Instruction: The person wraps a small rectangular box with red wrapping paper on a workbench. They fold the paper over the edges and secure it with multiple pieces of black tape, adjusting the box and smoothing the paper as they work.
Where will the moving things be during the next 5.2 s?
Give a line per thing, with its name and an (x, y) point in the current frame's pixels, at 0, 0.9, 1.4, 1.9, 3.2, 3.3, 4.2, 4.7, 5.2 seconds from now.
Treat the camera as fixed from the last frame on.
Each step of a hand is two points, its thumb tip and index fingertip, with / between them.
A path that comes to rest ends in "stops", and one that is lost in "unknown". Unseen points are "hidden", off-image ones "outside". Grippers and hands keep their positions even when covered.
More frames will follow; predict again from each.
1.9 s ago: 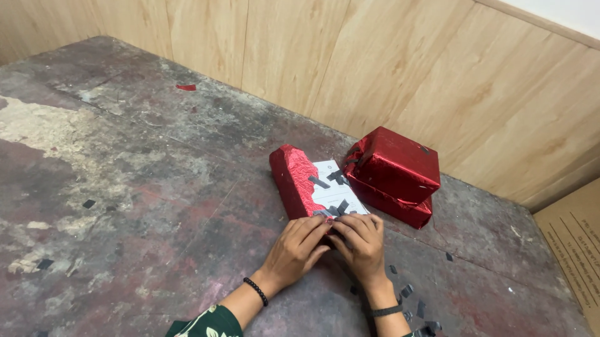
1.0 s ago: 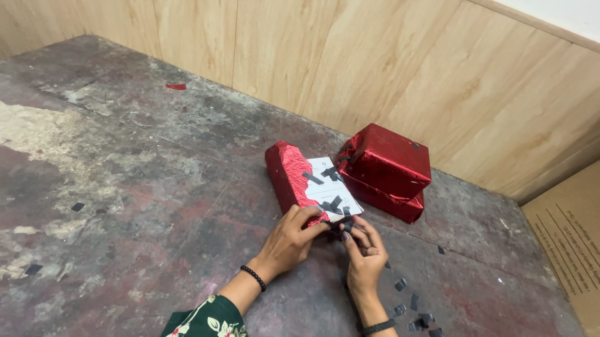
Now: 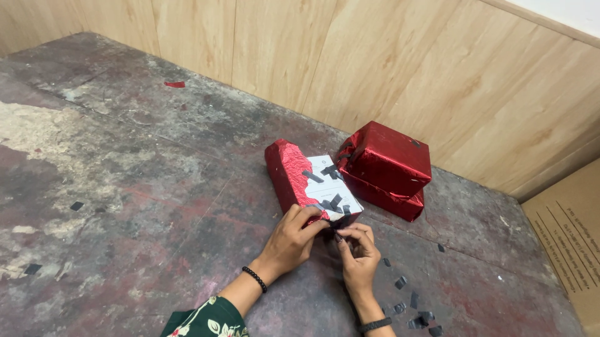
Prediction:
box partly wrapped in red foil paper: (310, 186) (311, 186) (311, 186) (310, 185) (308, 183) (308, 183) (305, 184) (304, 185) (299, 238)
left hand: (312, 232)/(325, 222) (313, 232)/(325, 222) (313, 232)/(324, 220) (311, 231)/(323, 219) (317, 230)/(322, 212) (317, 231)/(322, 213) (317, 229)/(322, 213) (321, 238)/(321, 216) (219, 182)/(227, 178)
right hand: (339, 237)/(339, 232) (340, 240)/(346, 229) (332, 240)/(341, 225) (330, 230)/(340, 219) (334, 222)/(321, 178) (335, 222)/(321, 176) (330, 202)/(331, 167) (295, 199)/(327, 152) (328, 270)/(304, 191)

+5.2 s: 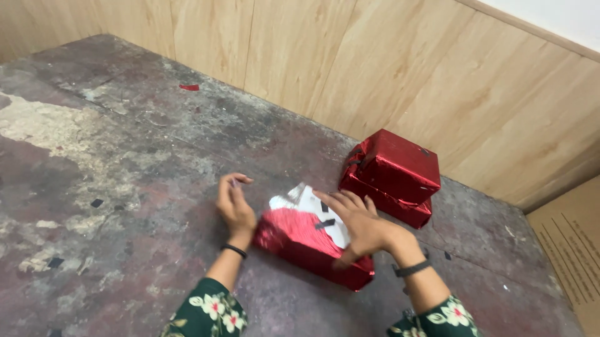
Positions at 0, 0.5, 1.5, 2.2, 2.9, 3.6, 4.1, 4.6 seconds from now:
box partly wrapped in red foil paper: (312, 239) (335, 255) (333, 246) (330, 247) (343, 236) (365, 229) (371, 225) (366, 227)
left hand: (236, 181)/(243, 178) (299, 208)/(307, 209) (291, 225)/(299, 219) (292, 247)/(310, 203) (311, 249)/(324, 199) (358, 219)/(328, 204) (329, 232)/(328, 213) (353, 219)/(345, 207)
right hand: (340, 270)/(318, 193) (386, 286)/(393, 281) (360, 254)/(366, 246) (360, 279)/(366, 253) (372, 256)/(383, 226) (396, 227)/(410, 203) (425, 237)/(421, 222) (399, 237)/(398, 226)

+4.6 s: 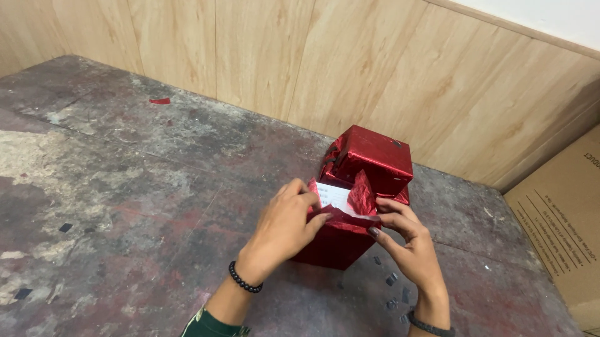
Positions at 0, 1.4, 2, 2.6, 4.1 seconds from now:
box partly wrapped in red foil paper: (339, 226) (340, 234) (339, 241) stops
left hand: (324, 219)/(315, 208) (330, 238)/(342, 183) (329, 251)/(354, 194) (336, 233)/(359, 217) (348, 245)/(354, 228)
right hand: (373, 232)/(371, 221) (371, 232)/(374, 200) (375, 245)/(368, 214) (375, 235)/(368, 216) (373, 242)/(365, 231)

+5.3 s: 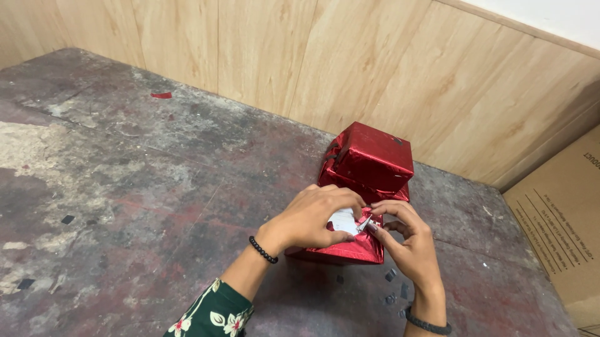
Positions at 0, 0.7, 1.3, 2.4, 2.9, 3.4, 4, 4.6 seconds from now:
long black tape piece: hidden hidden (408, 314) (409, 311) (412, 277) (372, 233) (365, 227) (373, 223)
left hand: (349, 242)/(356, 217) (358, 241)/(362, 233) (357, 240)/(360, 236) (356, 242)/(359, 238) (355, 242)/(358, 239) (367, 254)/(359, 237) (355, 240)/(356, 235) (356, 238)/(357, 232)
right hand: (374, 228)/(375, 210) (372, 227)/(375, 206) (414, 282)/(412, 270) (417, 316)/(421, 314) (424, 274)/(417, 262) (382, 237)/(376, 222) (366, 236)/(371, 218) (388, 220)/(386, 218)

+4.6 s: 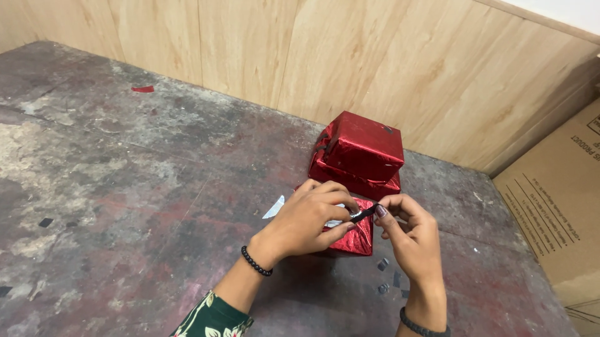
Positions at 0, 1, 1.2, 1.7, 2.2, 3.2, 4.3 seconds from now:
long black tape piece: (365, 213) (367, 228) (366, 226) (364, 223) (361, 223) stops
left hand: (347, 229)/(348, 223) (344, 237)/(348, 228) (346, 237)/(349, 227) (346, 238)/(349, 225) (343, 240)/(350, 236) (341, 242)/(348, 241) (344, 243)/(346, 242)
right hand: (379, 210)/(378, 208) (369, 228)/(378, 220) (365, 228)/(376, 216) (365, 225)/(375, 210) (370, 224)/(376, 208) (370, 208)/(379, 183) (366, 208)/(374, 189)

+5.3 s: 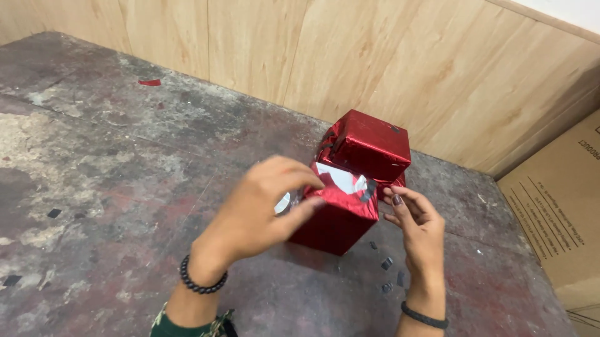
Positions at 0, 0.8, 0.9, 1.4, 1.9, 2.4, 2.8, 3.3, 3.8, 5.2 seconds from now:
short black tape piece: hidden (387, 266) (386, 267) (389, 269) (400, 213) (334, 192) (340, 194) (377, 180) (354, 172) hidden
left hand: (315, 206)/(314, 188) (358, 303)/(359, 277) (358, 306)/(361, 279) (339, 273)/(348, 239) (310, 224)/(308, 195) (330, 197)/(327, 189) (327, 197)/(329, 192) (319, 192)/(314, 170) (317, 190)/(318, 163) (313, 190)/(312, 187)
right hand: (397, 200)/(393, 189) (395, 271)/(400, 262) (390, 271)/(396, 265) (394, 268)/(396, 265) (409, 215)/(410, 209) (344, 201)/(346, 187) (346, 202)/(349, 189) (388, 182)/(396, 174) (357, 196)/(366, 170) (351, 199)/(351, 153)

